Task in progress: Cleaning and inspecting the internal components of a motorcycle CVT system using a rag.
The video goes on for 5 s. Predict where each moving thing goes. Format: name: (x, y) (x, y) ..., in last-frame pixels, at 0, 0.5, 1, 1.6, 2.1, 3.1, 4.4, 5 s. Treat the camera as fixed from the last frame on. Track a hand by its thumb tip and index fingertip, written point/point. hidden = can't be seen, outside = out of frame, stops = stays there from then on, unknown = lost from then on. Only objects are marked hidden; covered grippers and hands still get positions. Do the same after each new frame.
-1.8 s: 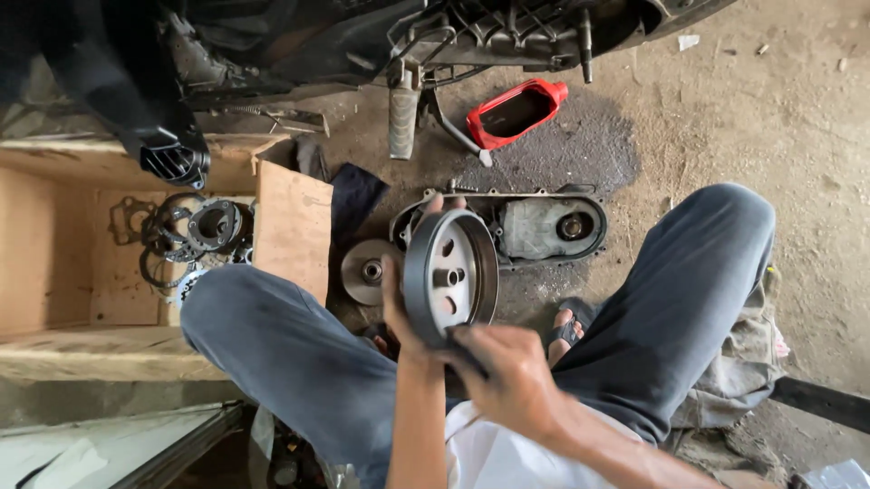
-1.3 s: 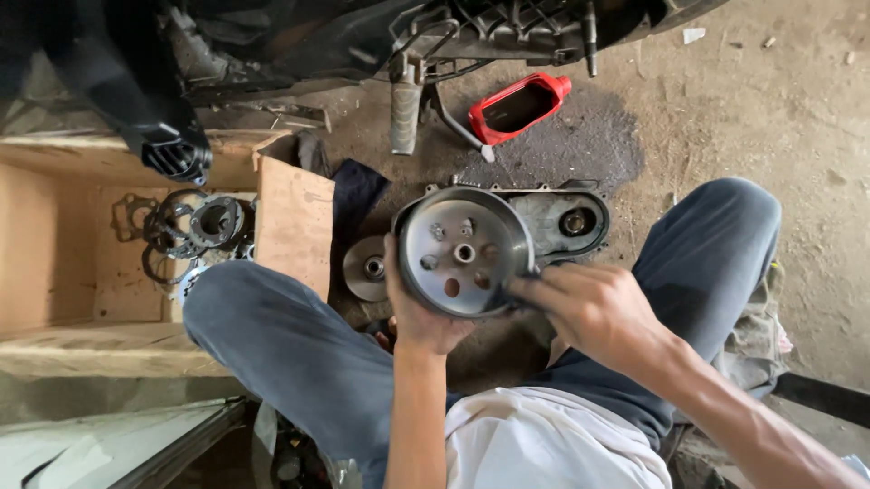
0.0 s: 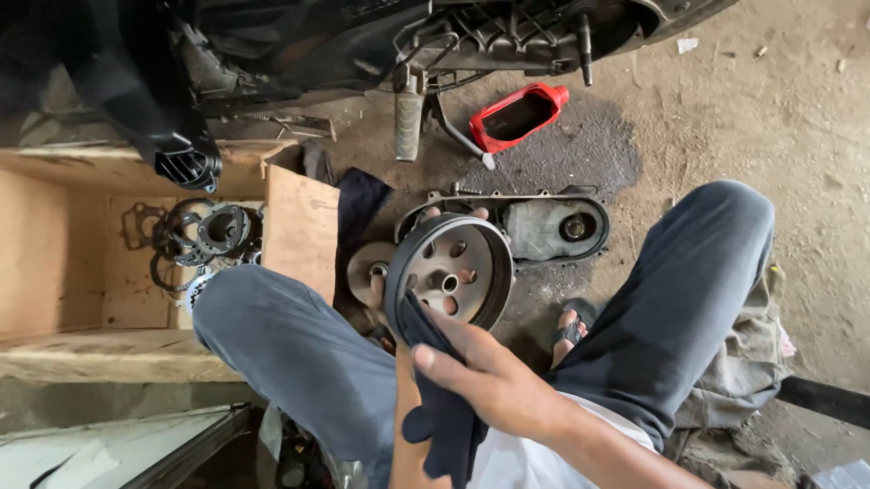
steel clutch bell with oval holes: (449, 283) (462, 283) (469, 287) (465, 287) (467, 289) (462, 277) (446, 277) (458, 277)
dark rag: (442, 401) (481, 361) (504, 291) (487, 286) (477, 294) (499, 280) (471, 310) (510, 264)
left hand: (375, 259)/(442, 223) (398, 267)/(455, 232) (403, 234)/(472, 223) (408, 260)/(465, 220) (419, 238)/(458, 262) (402, 256)/(451, 223) (388, 228)/(413, 220) (401, 227)/(443, 237)
right hand: (426, 356)/(405, 324) (481, 371)/(481, 357) (494, 310)/(483, 294) (484, 296)/(478, 282) (469, 307)/(472, 266) (497, 281)/(496, 267) (457, 319)/(459, 314) (499, 262)/(507, 249)

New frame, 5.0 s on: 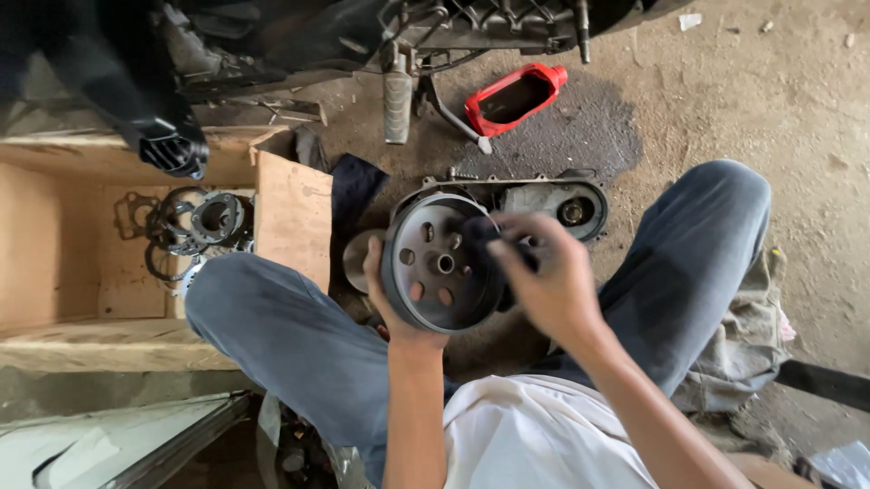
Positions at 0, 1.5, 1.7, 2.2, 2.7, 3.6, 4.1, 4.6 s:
steel clutch bell with oval holes: (443, 262) (457, 267) (454, 267) (455, 271) (458, 271) (459, 282) (368, 317) (245, 365)
dark rag: (498, 250) (535, 267) (545, 258) (467, 288) (489, 269) (498, 310) (569, 311) (549, 289)
left hand: (385, 212)/(427, 222) (398, 246)/(442, 224) (397, 249)/(445, 215) (400, 235)/(448, 229) (390, 229)/(446, 220) (403, 264)/(449, 251) (303, 344)/(342, 307) (212, 414)/(234, 397)
right hand: (487, 248)/(495, 234) (445, 300)/(435, 291) (460, 301)/(451, 289) (460, 289)/(449, 280) (479, 263)/(473, 253) (480, 297)/(473, 289) (601, 263)/(584, 257) (577, 246)/(563, 239)

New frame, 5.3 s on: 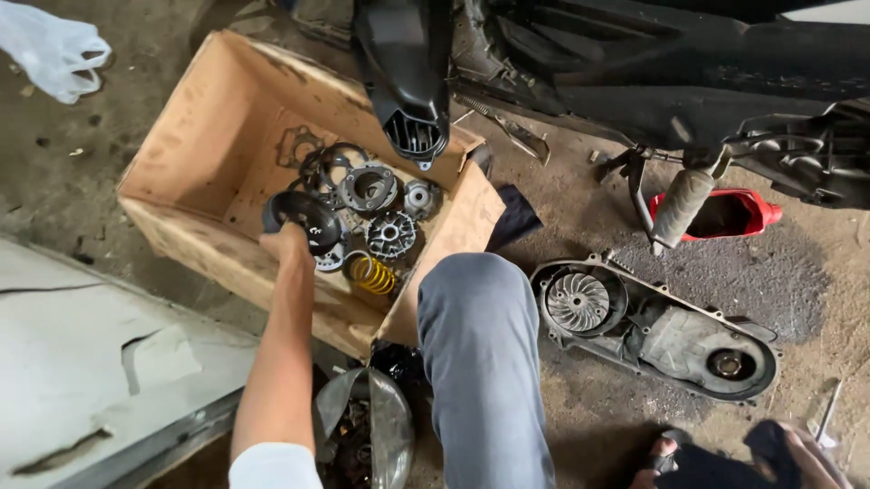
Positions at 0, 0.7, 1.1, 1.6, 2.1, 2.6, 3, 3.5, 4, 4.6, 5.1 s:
steel clutch bell with oval holes: (302, 224) (288, 256) (308, 226) (301, 233) (409, 259) stops
dark rag: (734, 462) (726, 450) (712, 447) (735, 457) (754, 451) (832, 459) (830, 471) (816, 479) (781, 435) (769, 429) (794, 450)
silver finned pulley face: (578, 302) (578, 302) (578, 302) (578, 302) (578, 302) (578, 302) (613, 275) (604, 286) (628, 292) (738, 357) (803, 395)
left hand: (284, 213)/(281, 223) (284, 258)/(287, 264) (306, 251)/(299, 258) (287, 271)/(274, 248) (316, 210)/(307, 193) (649, 328)/(636, 303) (617, 290)/(615, 249) (605, 286)/(606, 258) (637, 294)/(609, 265) (767, 344)/(824, 341) (788, 335)/outside
right hand: (790, 429)/(752, 430) (789, 426)/(764, 413) (771, 416)/(749, 405) (810, 438)/(779, 430) (813, 445)/(797, 419) outside outside/(855, 449) (862, 469)/(842, 445) (852, 444)/(824, 424) (824, 439)/(808, 422) outside/(834, 424)

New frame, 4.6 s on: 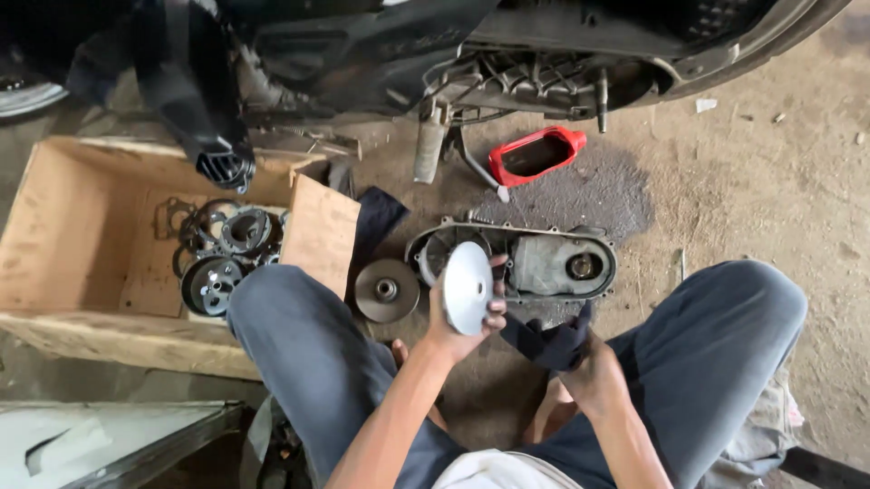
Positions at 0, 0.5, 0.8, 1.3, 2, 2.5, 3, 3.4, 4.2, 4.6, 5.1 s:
dark rag: (549, 341) (557, 347) (576, 350) (539, 350) (544, 322) (545, 323) (559, 342) (543, 364) (547, 336) (535, 336) (544, 304)
silver finned pulley face: (468, 288) (488, 297) (507, 298) (501, 310) (503, 313) (502, 319) (505, 316) (495, 317) (504, 314) (501, 315) (509, 315)
left hand: (458, 270)/(498, 258) (441, 257)/(508, 248) (467, 261)/(516, 242) (470, 280)/(514, 251) (470, 279)/(515, 253) (470, 271)/(514, 244) (460, 274)/(509, 235) (444, 274)/(492, 229) (437, 273)/(487, 232) (444, 269)/(498, 235) (444, 270)/(499, 231)
right hand: (581, 334)/(569, 326) (602, 322)/(575, 320) (611, 331)/(597, 325) (524, 361)/(523, 325) (538, 342)/(528, 310) (543, 345)/(528, 311) (558, 351)/(550, 319) (542, 373)/(524, 331) (552, 350)/(536, 315) (533, 355)/(518, 313) (529, 334)/(515, 291)

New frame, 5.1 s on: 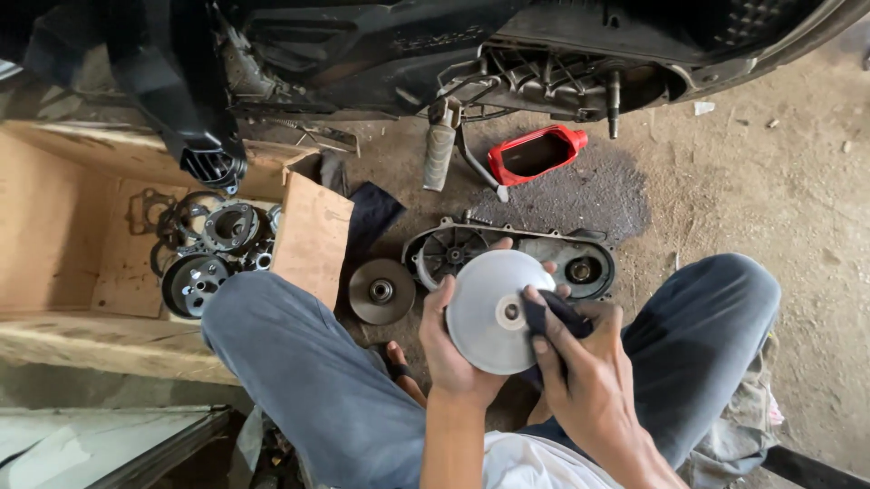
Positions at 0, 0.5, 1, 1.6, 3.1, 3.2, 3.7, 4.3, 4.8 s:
dark rag: (555, 319) (537, 350) (575, 389) (545, 346) (532, 348) (537, 333) (534, 364) (536, 338) (533, 342)
silver finned pulley face: (503, 311) (502, 313) (503, 300) (495, 308) (485, 310) (485, 310) (484, 310) (496, 313) (497, 313)
left hand: (448, 282)/(508, 238) (444, 287)/(507, 242) (437, 282)/(490, 225) (429, 288)/(481, 236) (427, 298)/(478, 249) (427, 298)/(479, 250) (425, 306)/(478, 247) (437, 297)/(508, 248) (437, 296)/(501, 258)
right hand: (537, 350)/(524, 305) (521, 370)/(508, 325) (571, 378)/(577, 340) (544, 368)/(536, 328) (543, 360)/(528, 322) (548, 356)/(532, 316) (535, 369)/(521, 328) (542, 351)/(528, 309) (537, 347)/(523, 309)

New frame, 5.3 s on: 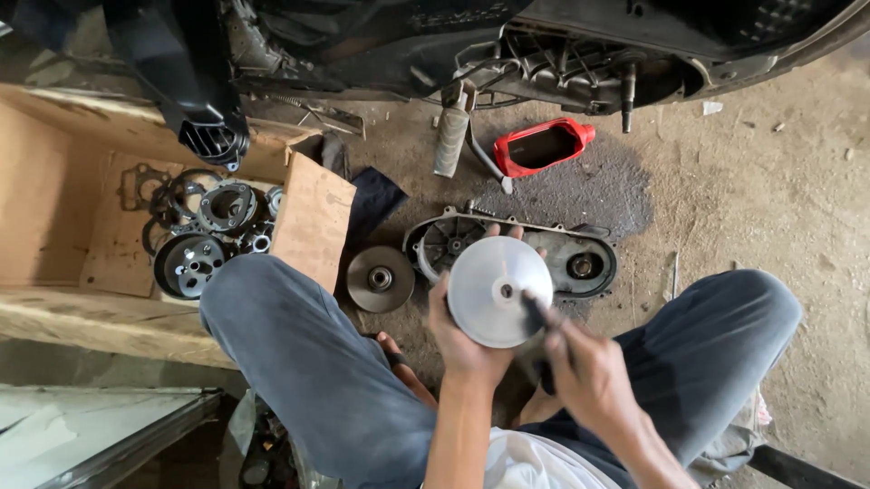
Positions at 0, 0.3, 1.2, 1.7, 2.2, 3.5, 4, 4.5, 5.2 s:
dark rag: (538, 330) (543, 332) (535, 348) (542, 349) (564, 328) (551, 349) (552, 357) (567, 332) (574, 340)
silver finned pulley face: (500, 292) (502, 292) (506, 296) (508, 298) (515, 297) (507, 295) (502, 294) (519, 294) (524, 298)
left hand: (447, 278)/(498, 230) (446, 283)/(504, 235) (448, 280)/(514, 230) (450, 282)/(521, 231) (454, 271)/(530, 233) (455, 270)/(508, 227) (449, 266)/(504, 227) (454, 266)/(508, 232) (464, 266)/(515, 235)
right hand: (550, 339)/(534, 299) (547, 342)/(534, 300) (538, 356)/(520, 311) (542, 360)/(522, 312) (574, 340)/(556, 299) (564, 359)/(552, 311) (556, 370)/(537, 323) (570, 348)/(566, 301) (578, 345)/(578, 300)

